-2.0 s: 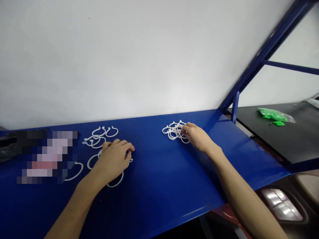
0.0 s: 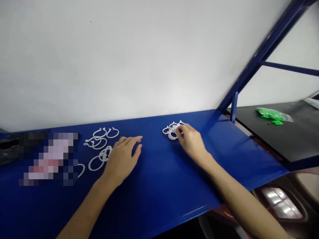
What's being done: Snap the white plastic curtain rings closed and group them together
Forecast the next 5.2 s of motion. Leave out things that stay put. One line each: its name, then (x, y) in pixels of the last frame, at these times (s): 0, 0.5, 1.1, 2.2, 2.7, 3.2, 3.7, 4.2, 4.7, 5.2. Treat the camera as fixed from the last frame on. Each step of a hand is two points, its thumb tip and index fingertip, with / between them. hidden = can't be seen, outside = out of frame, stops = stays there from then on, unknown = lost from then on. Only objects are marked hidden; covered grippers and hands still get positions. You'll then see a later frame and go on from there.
white plastic curtain ring: hidden (127, 155) (131, 148) (154, 157) (154, 156) (190, 125) hidden hidden hidden hidden
white plastic curtain ring: hidden hidden hidden hidden hidden (127, 159) (133, 153) (151, 156) (155, 149) (153, 150)
left hand: (139, 146)/(143, 138) (127, 148)/(131, 148) (132, 143)/(132, 144) (152, 153)/(152, 158) (153, 153)/(152, 161) (130, 149)/(134, 143) (133, 146)/(133, 148) (149, 149)/(148, 151) (151, 147)/(151, 145) (152, 150)/(153, 145)
right hand: (178, 131)/(177, 133) (190, 129)/(192, 132) (193, 126)/(196, 127) (161, 157)/(153, 150) (159, 159)/(152, 152) (192, 123)/(189, 119) (194, 125)/(192, 125) (152, 165)/(151, 151) (157, 151)/(152, 150) (156, 151)/(155, 152)

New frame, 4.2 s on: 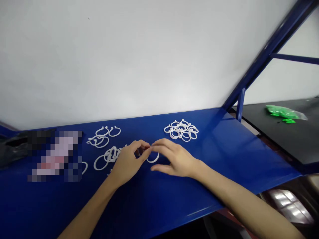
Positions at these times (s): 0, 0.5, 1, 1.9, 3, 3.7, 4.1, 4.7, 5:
white plastic curtain ring: (153, 155) (156, 148) (154, 149) (190, 123) hidden hidden hidden hidden hidden
white plastic curtain ring: hidden hidden hidden hidden (131, 150) (153, 148) (157, 152) (155, 149) (153, 153)
white plastic curtain ring: hidden hidden hidden hidden hidden (148, 156) (149, 156) (141, 148) (141, 148)
left hand: (150, 148)/(149, 150) (152, 146)/(152, 145) (152, 150)/(154, 144) (129, 146)/(135, 138) (134, 142)/(135, 141) (150, 145)/(147, 143) (155, 158)/(154, 154) (152, 149)/(152, 150) (149, 150)/(153, 154)
right hand: (153, 165)/(152, 150) (158, 151)/(153, 150) (157, 151)/(156, 151) (189, 121)/(188, 120) (191, 116)/(194, 116) (156, 150)/(157, 148) (158, 147)/(158, 147) (158, 148)/(159, 150) (160, 154)/(157, 158)

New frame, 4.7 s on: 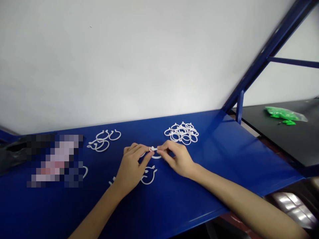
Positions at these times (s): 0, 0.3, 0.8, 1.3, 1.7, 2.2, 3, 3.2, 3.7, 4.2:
white plastic curtain ring: (156, 153) (154, 157) (189, 128) hidden hidden hidden hidden hidden hidden hidden
white plastic curtain ring: (142, 153) (142, 153) (142, 151) (141, 151) (144, 150) (151, 153) (156, 158) stops
left hand: (152, 152)/(152, 153) (149, 154)/(153, 158) (143, 151)/(145, 146) (141, 150)/(143, 144) (140, 146)/(139, 149) (150, 149)/(151, 144) (153, 154)/(154, 160) (153, 155)/(154, 163) (152, 154)/(153, 160) (151, 156)/(151, 163)
right hand: (159, 151)/(159, 153) (161, 157)/(157, 162) (188, 126)/(187, 125) (185, 130)/(182, 129) (167, 144)/(166, 141) (158, 153)/(159, 151) (161, 156)/(158, 160) (161, 159)/(156, 160) (161, 157)/(156, 158) (161, 159)/(156, 160)

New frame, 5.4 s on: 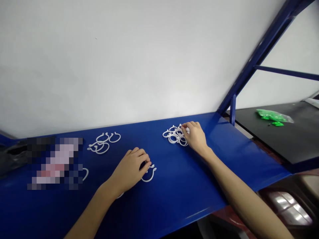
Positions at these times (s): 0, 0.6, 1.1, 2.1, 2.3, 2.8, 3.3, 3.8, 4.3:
white plastic curtain ring: (148, 173) (145, 164) (147, 160) (153, 154) (153, 152) (154, 157) (184, 130) hidden hidden
white plastic curtain ring: hidden (141, 162) (138, 159) (133, 153) (133, 153) (133, 153) (135, 153) (135, 151) (154, 156)
left hand: (150, 161)/(149, 165) (149, 160)/(148, 158) (146, 155)/(146, 154) (151, 152)/(154, 149) (150, 149)/(151, 148) (153, 154)/(154, 155) (135, 154)/(143, 147) (138, 151)/(138, 147) (153, 156)/(156, 152)
right hand: (182, 127)/(182, 128) (156, 163)/(154, 158) (155, 162)/(154, 158) (156, 154)/(155, 150) (157, 151)/(155, 148) (159, 155)/(155, 158) (183, 129)/(181, 127) (172, 136)/(169, 134) (159, 156)/(155, 153)

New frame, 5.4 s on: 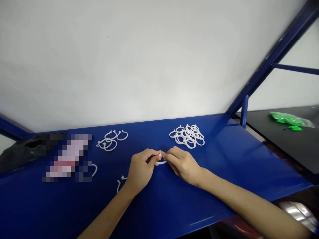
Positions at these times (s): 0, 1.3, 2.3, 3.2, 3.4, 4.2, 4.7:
white plastic curtain ring: (160, 159) (188, 133) hidden hidden hidden hidden hidden
white plastic curtain ring: (123, 185) (125, 188) (168, 154) (163, 159) (162, 159) (185, 135) hidden
white plastic curtain ring: (122, 135) (122, 135) (122, 135) (122, 135) (122, 135) (142, 144) (145, 144)
left hand: (159, 154)/(162, 156) (127, 177)/(133, 175) (160, 151)/(158, 152) (159, 154)/(161, 152) (160, 153)/(163, 151) (146, 146)/(146, 140) (146, 147)/(147, 148)
right hand: (168, 159)/(161, 158) (185, 131)/(182, 127) (167, 150)/(165, 148) (166, 158)/(165, 163) (166, 158)/(164, 163) (181, 132)/(179, 134) (178, 134)/(176, 134)

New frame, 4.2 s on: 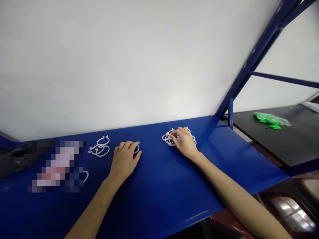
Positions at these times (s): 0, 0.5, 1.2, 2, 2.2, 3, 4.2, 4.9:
white plastic curtain ring: (134, 148) (137, 147) (152, 154) (154, 157) (154, 157) (153, 159) (183, 132) hidden
white plastic curtain ring: (103, 141) (103, 141) (103, 141) (103, 141) (103, 141) (103, 141) (141, 154) (141, 153)
left hand: (139, 150)/(139, 144) (138, 151)/(140, 152) (156, 160)/(154, 163) (151, 155)/(152, 158) (151, 155)/(152, 158) (150, 154)/(151, 159) (144, 153)/(144, 150) (145, 157)/(144, 157)
right hand: (172, 135)/(171, 136) (169, 137)/(168, 137) (157, 154)/(155, 153) (156, 157)/(156, 157) (156, 158)/(156, 158) (156, 158)/(156, 162) (181, 128)/(178, 129) (164, 149)/(165, 135)

